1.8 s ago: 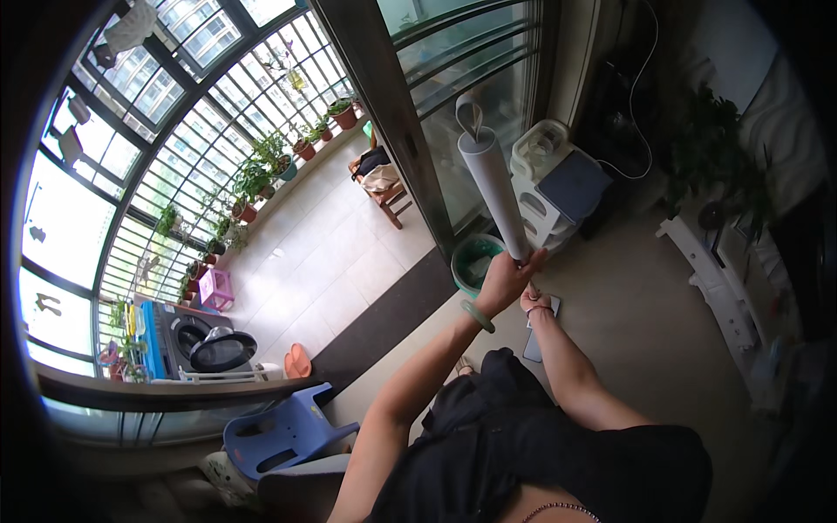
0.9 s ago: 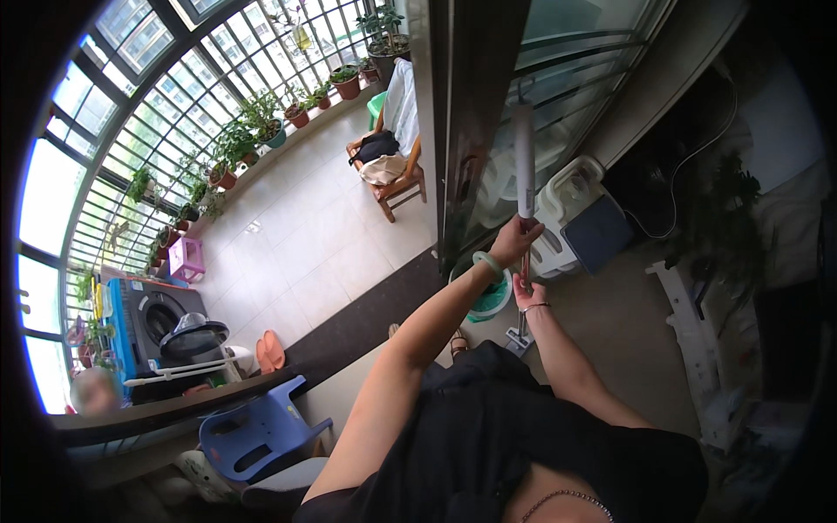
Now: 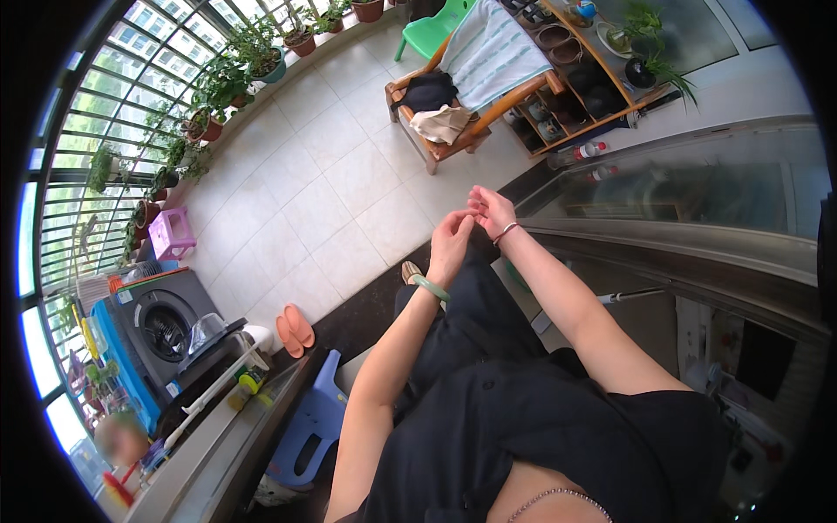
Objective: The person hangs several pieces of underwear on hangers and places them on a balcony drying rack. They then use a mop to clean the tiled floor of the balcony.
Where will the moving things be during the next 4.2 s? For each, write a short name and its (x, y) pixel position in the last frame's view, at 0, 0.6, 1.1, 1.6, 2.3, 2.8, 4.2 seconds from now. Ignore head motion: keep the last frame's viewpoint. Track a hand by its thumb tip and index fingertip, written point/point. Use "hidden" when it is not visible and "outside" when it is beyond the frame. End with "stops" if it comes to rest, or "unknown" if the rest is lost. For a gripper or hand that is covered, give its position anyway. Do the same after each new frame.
beige bra: (441, 124) (437, 126) (438, 121) (423, 79) (122, 112) hidden hidden
left hand: (469, 214)/(476, 210) (440, 135)/(443, 137) (431, 129)/(435, 135) (395, 55)/(400, 62) (85, 113)/(86, 101) unknown
right hand: (482, 187)/(475, 186) (450, 123)/(455, 116) (453, 112)/(454, 112) (441, 51)/(441, 54) (90, 73)/(99, 65) unknown

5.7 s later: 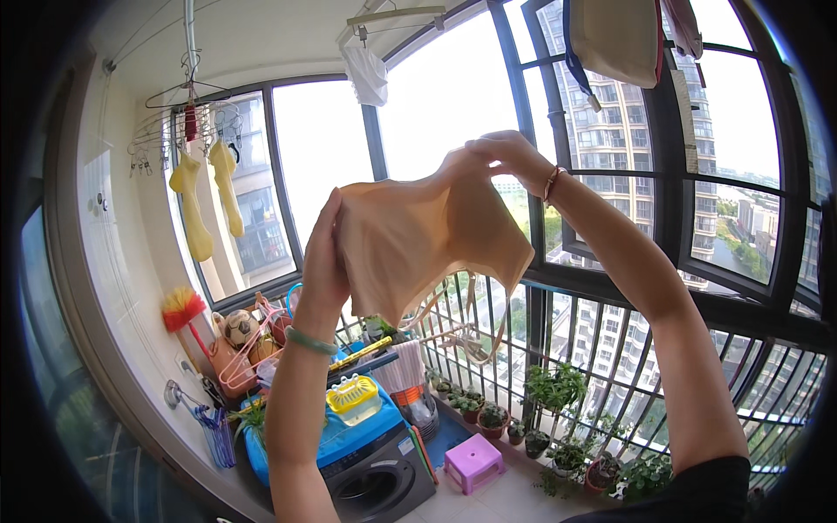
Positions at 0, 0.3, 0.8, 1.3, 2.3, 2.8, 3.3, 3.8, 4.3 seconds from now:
beige bra: (432, 235) (392, 275) (399, 177) (399, 209) (396, 196) (401, 183) (397, 182) (409, 211) (451, 299)
cream clip hanger: (396, 16) (396, 16) (389, 21) (403, 12) (415, 1) outside outside (449, 75) (509, 228)
left hand: (337, 193)/(370, 196) (367, 191)/(387, 205) (361, 132)/(382, 126) (371, 157)/(390, 154) (364, 144)/(389, 137) (368, 136)/(391, 130) (362, 134)/(384, 126) (380, 158)/(402, 158) (473, 241)/(466, 257)
right hand: (470, 138)/(467, 151) (416, 81)/(413, 82) (370, 47)/(368, 39) (360, 36)/(358, 18) (387, 31)/(385, 14) (383, 30)/(399, 15) (392, 12)/(398, 7) (403, 73)/(407, 66) (476, 266)/(475, 255)

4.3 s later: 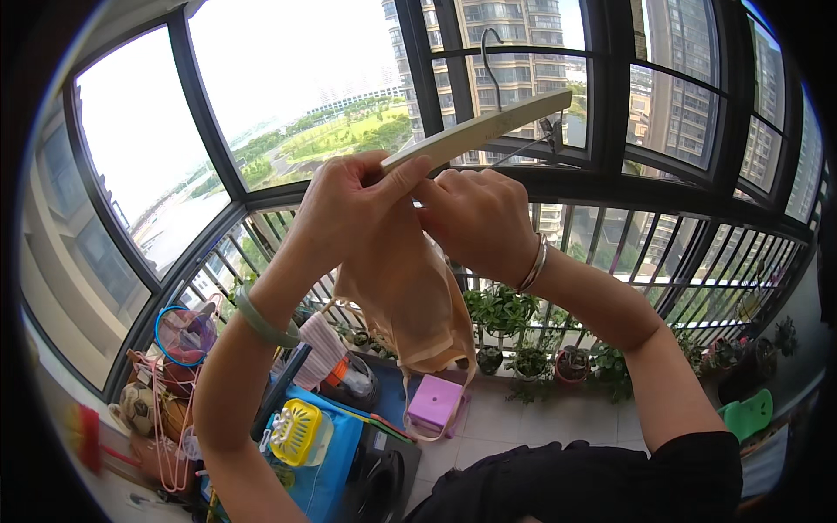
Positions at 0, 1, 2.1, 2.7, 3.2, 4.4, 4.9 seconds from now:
beige bra: (405, 290) (464, 318) (498, 319) (471, 339) (461, 341) (477, 403) (482, 434)
cream clip hanger: (477, 129) (571, 251) (585, 235) (542, 256) (573, 250) (462, 344) (453, 384)
left hand: (417, 165)/(397, 198) (455, 277)/(442, 273) (501, 262)/(486, 252) (465, 255)/(451, 265) (464, 226)/(460, 252) (425, 422)/(395, 390) (479, 396)/(515, 402)
right hand: (421, 211)/(417, 192) (511, 273)/(504, 253) (530, 268)/(524, 236) (554, 306)/(555, 287) (469, 309)/(444, 291) (513, 371)/(497, 386) (536, 388)/(522, 393)

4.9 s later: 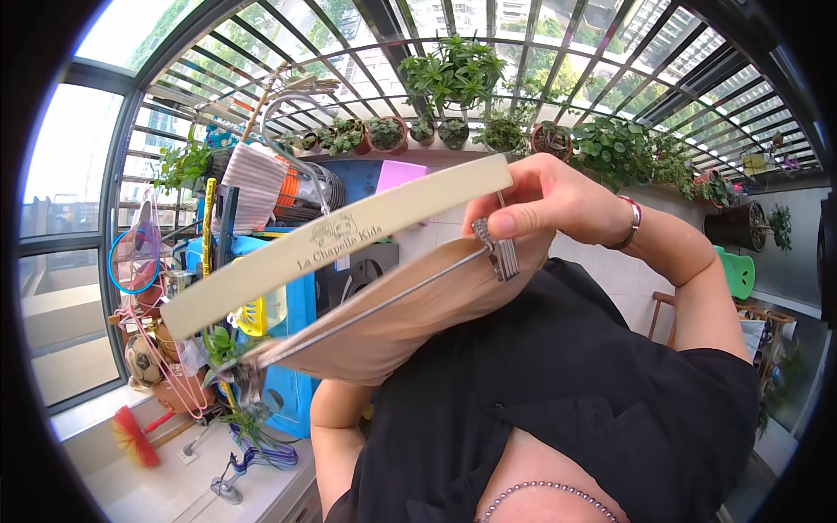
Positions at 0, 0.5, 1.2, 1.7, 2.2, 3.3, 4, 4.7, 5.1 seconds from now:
beige bra: (405, 311) (437, 283) (411, 290) (460, 197) (448, 228) (435, 261) (475, 287) (475, 285) (483, 280)
cream clip hanger: (337, 238) (380, 164) (355, 170) (388, 126) (353, 170) (363, 197) (428, 254) (424, 260) (425, 268)
left hand: (387, 252)/(460, 243) (430, 241)/(482, 228) (356, 212)/(450, 222) (228, 241)/(256, 250) (463, 215)/(446, 175) (454, 264)/(431, 246) (508, 299)/(504, 267) stops
right hand: (493, 229)/(474, 224) (510, 177)/(502, 193) (517, 181)/(499, 185) (521, 148)/(509, 151) (466, 169)/(458, 160) (445, 182)/(437, 184) (479, 225)/(465, 224) (482, 227)/(466, 222) (487, 233)/(470, 221)

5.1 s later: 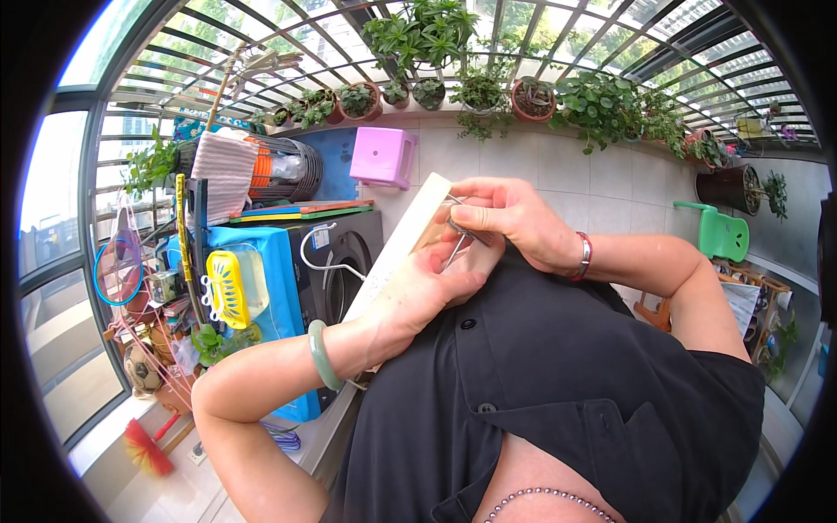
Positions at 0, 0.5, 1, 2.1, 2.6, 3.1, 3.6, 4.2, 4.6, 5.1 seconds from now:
beige bra: (458, 261) (442, 206) (277, 117) hidden hidden hidden hidden hidden hidden hidden
cream clip hanger: (392, 255) (345, 212) (117, 87) hidden hidden hidden hidden hidden hidden hidden
left hand: (486, 277)/(484, 249) (457, 225)/(436, 167) unknown
right hand: (458, 211)/(440, 196) (433, 117)/(402, 97) unknown

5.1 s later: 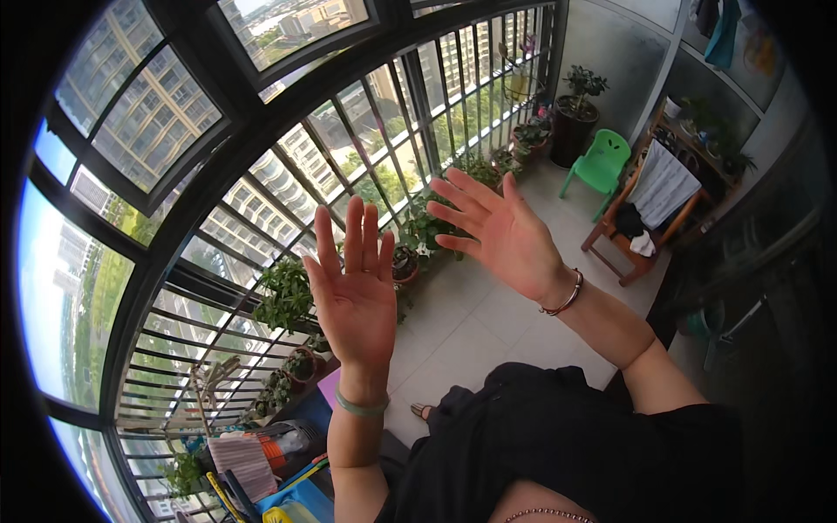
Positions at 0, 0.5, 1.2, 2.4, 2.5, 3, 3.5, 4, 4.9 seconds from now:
white bra: (642, 243) (642, 243) (642, 243) (654, 250) (663, 239) (644, 185) (648, 200) (626, 238) (703, 212)
left hand: (308, 258)/(326, 207) (582, 206)/(598, 201) (626, 205)/(631, 210) (650, 225)/(650, 239) (658, 218)/(660, 231) (672, 160)/(659, 156) (658, 183)/(648, 181) (664, 229)/(635, 213) (631, 282)/(637, 267)
right hand: (521, 173)/(455, 173) (665, 232)/(641, 220) (670, 240)/(657, 243) (687, 227)/(677, 227) (693, 221)/(682, 221) (679, 170)/(666, 173) (677, 153)/(660, 150) (655, 199)/(642, 228) (726, 173)/(712, 202)

